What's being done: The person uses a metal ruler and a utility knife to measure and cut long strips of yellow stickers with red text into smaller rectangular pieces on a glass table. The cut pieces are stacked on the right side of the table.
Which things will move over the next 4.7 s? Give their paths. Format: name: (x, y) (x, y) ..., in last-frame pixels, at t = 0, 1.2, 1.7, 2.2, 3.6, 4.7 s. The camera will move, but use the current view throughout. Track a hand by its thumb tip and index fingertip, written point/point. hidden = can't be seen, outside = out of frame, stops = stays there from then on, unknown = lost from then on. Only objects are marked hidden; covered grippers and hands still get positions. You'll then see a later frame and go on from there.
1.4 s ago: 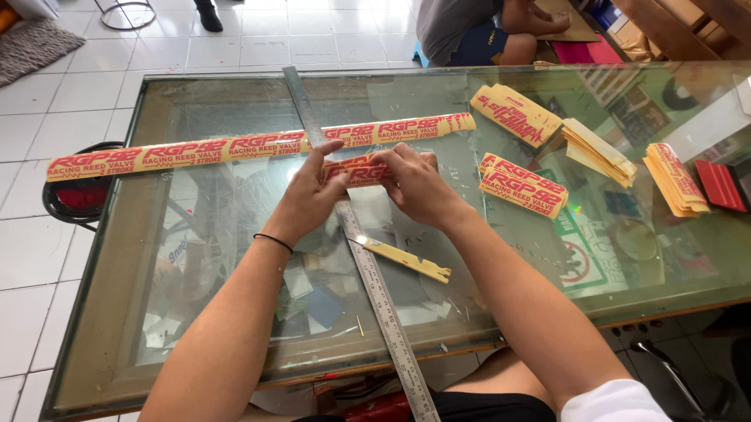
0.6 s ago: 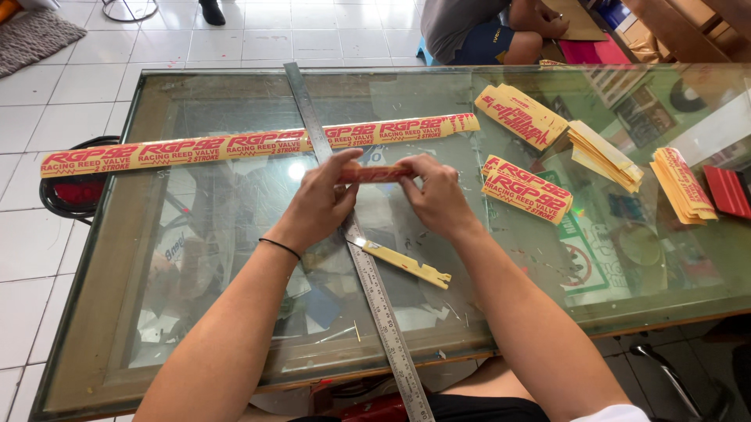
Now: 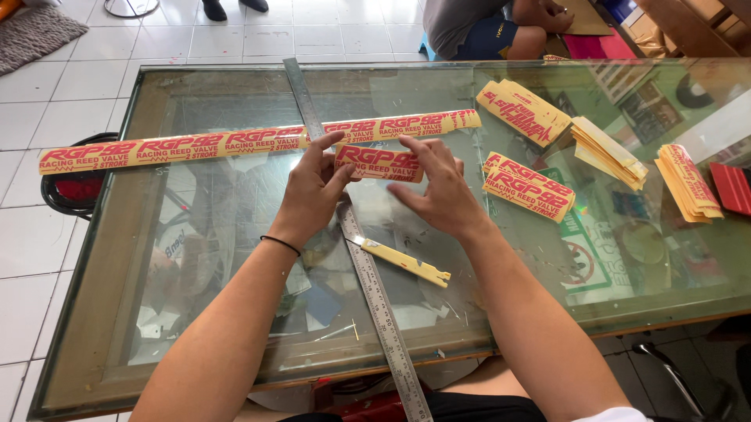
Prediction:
long metal ruler: (351, 227) (351, 227) (351, 227) (351, 227) (351, 227) (394, 228)
yellow utility knife: (401, 260) (401, 260) (401, 260) (401, 260) (398, 233) (392, 201)
small stack of yellow stickers: (379, 163) (434, 189) (526, 186) (522, 179) (514, 190) (514, 190)
yellow sticker strip with red text: (258, 142) (258, 142) (258, 142) (258, 142) (265, 138) (238, 224)
left hand: (351, 168)/(342, 131) (406, 195)/(403, 173) (496, 199)/(504, 151) (497, 190)/(498, 170) (301, 151)/(295, 134) (302, 201)/(302, 164)
right hand: (391, 188)/(399, 137) (452, 203)/(454, 179) (538, 200)/(547, 179) (517, 196)/(530, 170) (403, 249)/(404, 238) (381, 227)/(394, 206)

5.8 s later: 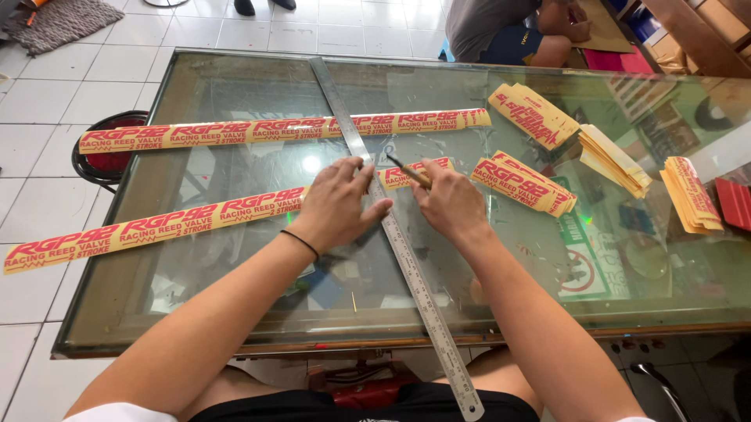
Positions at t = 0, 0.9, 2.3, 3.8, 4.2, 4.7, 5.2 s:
yellow utility knife: (417, 177) (430, 167) (417, 180) (398, 206) (408, 224) (418, 152) (407, 197)
yellow rectangular sticker piece: hidden hidden hidden hidden (421, 175) (426, 148) (427, 147)
left hand: (392, 200)/(374, 167) (386, 212)/(377, 176) (385, 210)/(379, 176) (386, 210)/(378, 179) (387, 209)/(378, 178) (385, 209)/(378, 176) (379, 180)/(364, 145)
right hand: (417, 187)/(421, 166) (429, 174)/(422, 168) (419, 187)/(417, 172) (400, 217)/(392, 194) (412, 244)/(406, 217) (417, 166)/(424, 159) (387, 211)/(405, 198)

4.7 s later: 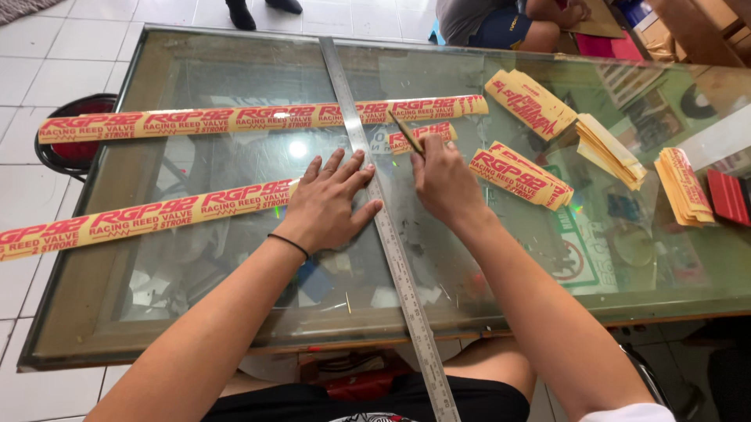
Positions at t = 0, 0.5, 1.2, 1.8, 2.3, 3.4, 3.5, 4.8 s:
long metal ruler: (383, 217) (384, 218) (381, 223) (364, 222) (364, 213) stops
yellow utility knife: (413, 142) (402, 191) (380, 222) (397, 185) (408, 180) (424, 173) (423, 174) (378, 205)
yellow sticker strip with red text: (194, 209) (194, 209) (259, 212) stops
left hand: (380, 203)/(372, 169) (374, 174)/(357, 136) (322, 214)/(326, 206) (369, 220)/(357, 182) stops
right hand: (413, 158)/(420, 151) (382, 206)/(401, 192) (374, 241)/(391, 222) (404, 201)/(404, 186) (405, 194)/(407, 183) (422, 192)/(420, 169) (422, 197)/(423, 168) (383, 222)/(378, 193)

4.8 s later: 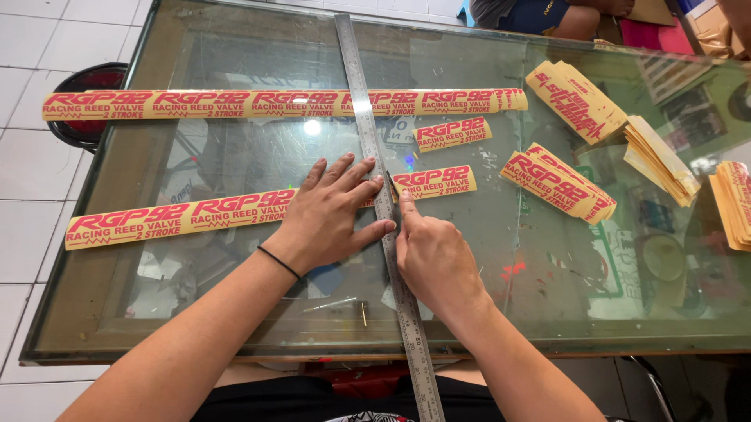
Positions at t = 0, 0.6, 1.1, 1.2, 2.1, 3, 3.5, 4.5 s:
long metal ruler: (385, 209) (385, 209) (385, 209) (384, 217) (386, 227) (387, 221) (389, 213) (389, 213)
yellow utility knife: (401, 209) (419, 242) (449, 187) (407, 221) (398, 234) (424, 198) (424, 199) (414, 211)
yellow sticker strip with red text: (276, 206) (276, 206) (276, 206) (229, 207) (338, 201) (340, 206) stops
yellow rectangular sticker piece: hidden (435, 186) (459, 154) stops
left hand: (389, 226)/(381, 182) (391, 223)/(380, 182) (392, 210)/(373, 163) (347, 159)/(336, 126) (355, 221)/(351, 204) (390, 236)/(386, 190) stops
right hand: (406, 228)/(401, 195) (427, 269)/(418, 228) (431, 199)/(438, 176) (394, 241)/(413, 216) (390, 248)/(405, 224) (419, 212)/(427, 196) (420, 213)/(428, 198) (419, 229)/(409, 200)

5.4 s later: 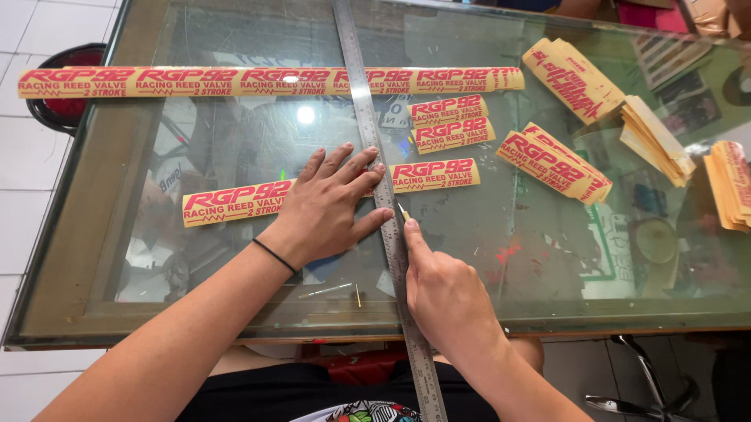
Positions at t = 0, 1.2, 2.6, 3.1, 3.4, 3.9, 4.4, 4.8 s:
long metal ruler: (384, 197) (384, 197) (375, 199) (353, 194) (358, 195) stops
yellow utility knife: (410, 226) (445, 136) (417, 175) (410, 171) (409, 176) (433, 173) (449, 164) (445, 162)
yellow sticker strip with red text: (329, 191) (329, 191) (355, 178) (357, 173) stops
yellow rectangular sticker piece: (434, 175) (450, 151) (455, 140) stops
left hand: (389, 217)/(382, 173) (390, 213)/(382, 171) (381, 199)/(378, 154) (359, 210)/(347, 170) (362, 210)/(355, 162) stops
right hand: (416, 265)/(411, 221) (458, 164)/(471, 158) (411, 191)/(416, 175) (410, 191)/(412, 170) (410, 194)/(410, 173) (421, 186)/(425, 172) (437, 177)/(446, 158) (442, 179)/(447, 155)

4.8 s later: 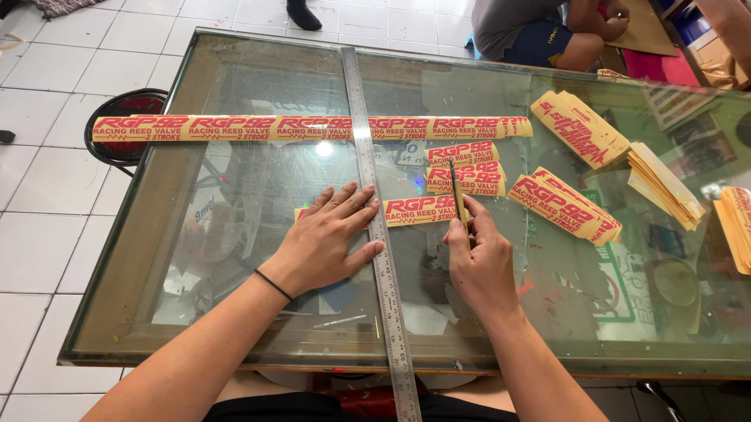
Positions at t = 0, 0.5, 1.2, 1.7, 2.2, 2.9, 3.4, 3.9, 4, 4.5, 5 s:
yellow utility knife: (459, 205) (421, 228) (390, 238) (423, 223) (427, 200) (442, 202) (440, 188) (419, 225) (422, 231) stops
yellow sticker strip with red text: (379, 213) (379, 213) (379, 213) (346, 215) (329, 207) (367, 198) (381, 184) (363, 146) (372, 150) (398, 171) (419, 181)
yellow rectangular sticker piece: hidden hidden (427, 210) (427, 210) (426, 217) (419, 212) (414, 198) (385, 159) (397, 163) (415, 185) (424, 182)
left hand: (380, 247)/(377, 206) (379, 247)/(377, 207) (380, 246)/(377, 206) (369, 231)/(367, 191) (321, 220)/(310, 206) (372, 205)/(376, 178) (382, 182)/(380, 156) (355, 148)/(350, 124) (364, 154)/(361, 127) (377, 180)/(390, 152) (371, 186)/(408, 151)
right hand: (456, 221)/(461, 198) (425, 248)/(426, 208) (394, 258)/(390, 229) (431, 253)/(432, 233) (432, 228)/(448, 221) (422, 227)/(429, 208) (427, 205)/(436, 189) (420, 235)/(411, 216) (423, 223)/(426, 193) (439, 192)/(443, 186) (453, 178)/(459, 154)

